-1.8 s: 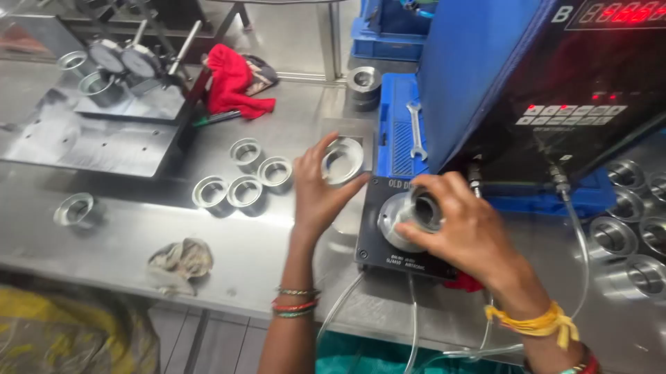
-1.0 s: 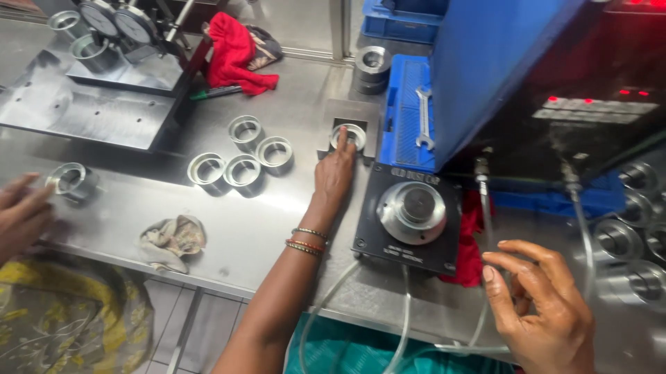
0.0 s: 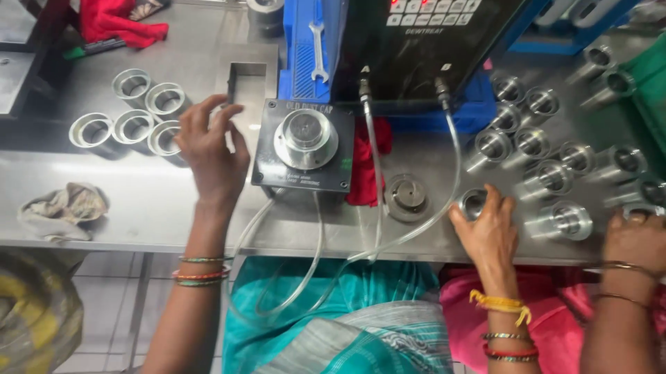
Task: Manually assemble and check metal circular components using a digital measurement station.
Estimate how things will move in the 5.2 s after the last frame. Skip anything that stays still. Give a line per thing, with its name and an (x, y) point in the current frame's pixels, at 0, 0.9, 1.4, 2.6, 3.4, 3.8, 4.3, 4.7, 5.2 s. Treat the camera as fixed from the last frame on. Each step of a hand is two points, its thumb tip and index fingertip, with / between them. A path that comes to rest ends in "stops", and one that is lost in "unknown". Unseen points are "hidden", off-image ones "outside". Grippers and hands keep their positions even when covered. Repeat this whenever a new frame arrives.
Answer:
flanged metal cup: (306, 130) (305, 146) (325, 147) (315, 129) (258, 121) (259, 90) (256, 95) (251, 119) (202, 142)
flanged metal cup: (476, 205) (410, 199) (415, 207) (454, 167) (316, 151) (322, 151) (315, 141) (308, 140) (301, 125)
left hand: (232, 133)/(239, 111) (303, 142)/(286, 123) (334, 164)/(317, 114) (324, 169)/(310, 86) (265, 143)/(257, 118) (257, 112)/(264, 100) (255, 120)/(256, 97) (260, 143)/(251, 133) (229, 152)/(209, 151)
right hand: (451, 208)/(492, 185) (391, 209)/(426, 177) (398, 224)/(409, 186) (445, 166)/(458, 141) (280, 153)/(294, 117) (281, 157)/(300, 119) (281, 157)/(299, 119) (279, 160)/(297, 123) (278, 148)/(293, 109)

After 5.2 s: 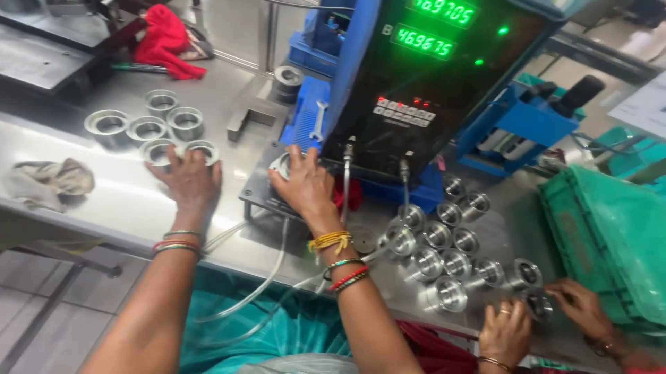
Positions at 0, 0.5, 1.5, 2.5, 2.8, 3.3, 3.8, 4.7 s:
flanged metal cup: (159, 154) (159, 154) hidden hidden hidden (111, 133) (120, 132) (126, 125)
flanged metal cup: (202, 154) (163, 157) (163, 144) (154, 157) (152, 159) (153, 143) (160, 140) (158, 137)
flanged metal cup: (288, 167) (284, 181) (281, 169) (282, 189) (285, 188) (287, 172) (293, 172) (293, 172)
flanged metal cup: hidden hidden hidden hidden hidden (422, 267) (422, 267) (353, 263)
left hand: (223, 168)/(206, 163) (199, 183)/(196, 154) (192, 172)/(179, 158) (173, 170)/(137, 145) (175, 172)/(140, 146) (174, 157)/(147, 128) (184, 152)/(155, 125) (258, 167)/(257, 157)
right hand: (269, 172)/(290, 147) (266, 181)/(290, 155) (521, 271)/(514, 269) (474, 333)/(476, 326) (483, 332)/(484, 319) (482, 316)/(486, 312) (502, 306)/(512, 299) (479, 315)/(485, 308)

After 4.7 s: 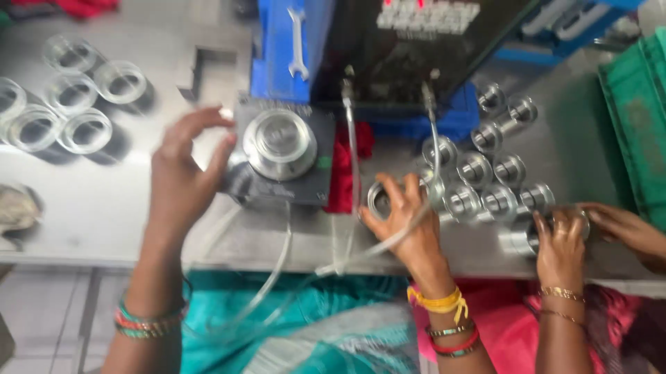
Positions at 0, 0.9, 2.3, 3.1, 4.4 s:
flanged metal cup: (279, 137) (290, 155) (215, 96) (194, 135) (127, 133)
flanged metal cup: (383, 199) (386, 207) (292, 144) (281, 127) (281, 143)
flanged metal cup: hidden hidden (453, 198) (453, 198) (381, 200)
left hand: (232, 139)/(225, 126) (317, 184)/(291, 117) (219, 122)/(222, 107) (220, 153)/(199, 141) (298, 170)/(286, 111)
right hand: (543, 224)/(548, 214) (442, 208)/(452, 176) (249, 169)/(278, 108) (461, 200)/(475, 184) (357, 214)/(374, 179)

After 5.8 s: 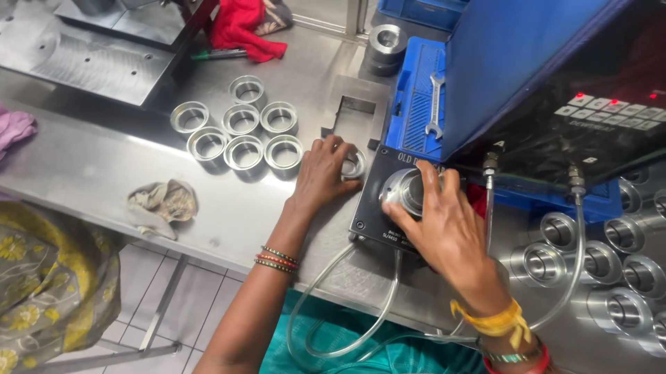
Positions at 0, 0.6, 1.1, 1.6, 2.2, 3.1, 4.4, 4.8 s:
flanged metal cup: (351, 164) (354, 117) (311, 167) (281, 190) (281, 190) (281, 190) (281, 171) (256, 189)
flanged metal cup: (413, 190) (420, 183) (420, 183) (425, 188) (429, 195) (340, 152) (332, 162) (287, 162)
flanged metal cup: (542, 263) (542, 263) (556, 280) (495, 279) (486, 270) (417, 198) (424, 173) (424, 173)
flanged metal cup: (622, 310) (622, 310) (622, 310) (622, 310) (622, 310) (622, 310) (605, 312) (524, 282)
left hand: (359, 185)/(352, 146) (351, 140)/(360, 128) (342, 187)/(335, 165) (437, 193)/(421, 164) (454, 233)/(455, 171) (361, 170)/(344, 126) (348, 181)/(325, 169) (339, 169)/(344, 134)
right hand: (392, 205)/(428, 162) (550, 305)/(555, 278) (528, 286)/(563, 262) (475, 293)/(499, 254) (467, 268)/(508, 254) (390, 208)/(418, 170) (581, 313)/(623, 305) (515, 298)/(547, 264)

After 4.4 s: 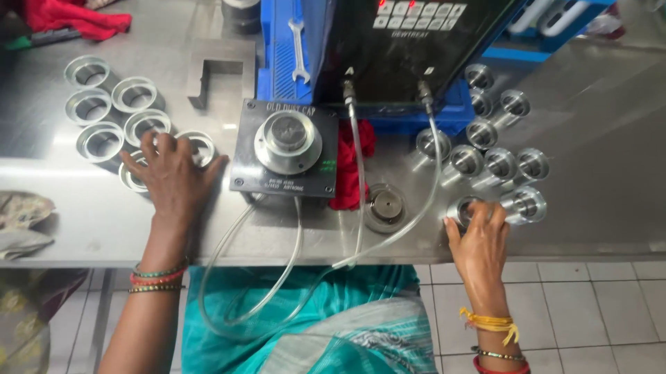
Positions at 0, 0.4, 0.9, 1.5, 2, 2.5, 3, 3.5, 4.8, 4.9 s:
flanged metal cup: (135, 171) (83, 198) (83, 198) (83, 198) (83, 198) (83, 198) (83, 198) (83, 198) (83, 198) hidden
flanged metal cup: (195, 150) (138, 160) (138, 160) (138, 160) (138, 160) (138, 160) (138, 160) (138, 160) (68, 166) (35, 175)
flanged metal cup: (288, 132) (288, 132) (282, 142) (289, 144) (280, 155) (278, 153) (270, 141) (205, 137) (126, 150) (109, 155)
flanged metal cup: (468, 213) (399, 209) (392, 211) (423, 216) (416, 215) (420, 214) (394, 158) (280, 158) (272, 145) (272, 145)
flanged metal cup: (464, 162) (464, 162) (464, 162) (464, 162) (464, 162) (464, 162) (464, 162) (464, 162) (436, 208) (414, 217)
left hand: (221, 164)/(193, 158) (198, 154)/(190, 117) (280, 143)/(266, 126) (311, 167)/(280, 123) (308, 171)/(268, 128) (307, 175)/(265, 128) (294, 176)/(269, 98) (228, 160)/(208, 133) (161, 165)/(131, 146) (148, 158)/(133, 127)
right hand: (448, 220)/(473, 202) (388, 224)/(406, 187) (385, 234)/(388, 190) (412, 234)/(420, 192) (396, 219)/(427, 196) (398, 216)/(438, 202) (366, 169)/(391, 127) (244, 171)/(271, 122) (424, 211)/(445, 185) (403, 228)/(416, 192)

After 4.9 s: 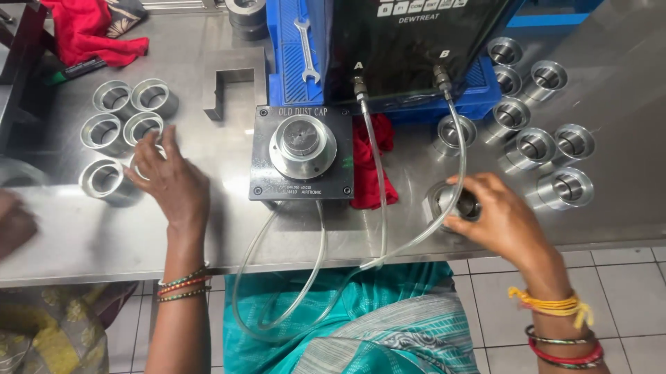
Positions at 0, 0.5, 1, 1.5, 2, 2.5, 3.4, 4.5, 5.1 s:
flanged metal cup: (152, 161) (104, 174) (104, 174) (104, 174) (104, 174) (104, 174) (104, 174) hidden hidden
flanged metal cup: (302, 138) (302, 138) (314, 144) (275, 93) (253, 133) (246, 97) (210, 156) (232, 98) (133, 171)
flanged metal cup: (458, 203) (450, 197) (504, 185) (338, 136) (297, 147) (303, 140) stops
flanged metal cup: (456, 133) (456, 133) (456, 133) (456, 133) (456, 133) (456, 133) (501, 171) (506, 186) (456, 200)
left hand: (187, 161)/(171, 132) (248, 146)/(240, 128) (329, 166)/(284, 113) (293, 133)/(256, 66) (262, 156)/(242, 115) (247, 121)/(247, 109) (241, 169)/(228, 169) (248, 122)/(246, 112) (218, 139)/(202, 116)
right hand: (447, 216)/(459, 176) (438, 214)/(454, 173) (473, 182)/(520, 169) (318, 147)/(343, 103) (292, 170)/(314, 117) (484, 161)/(484, 143) (476, 181)/(500, 156) (482, 191)/(515, 170) (444, 216)/(464, 175)

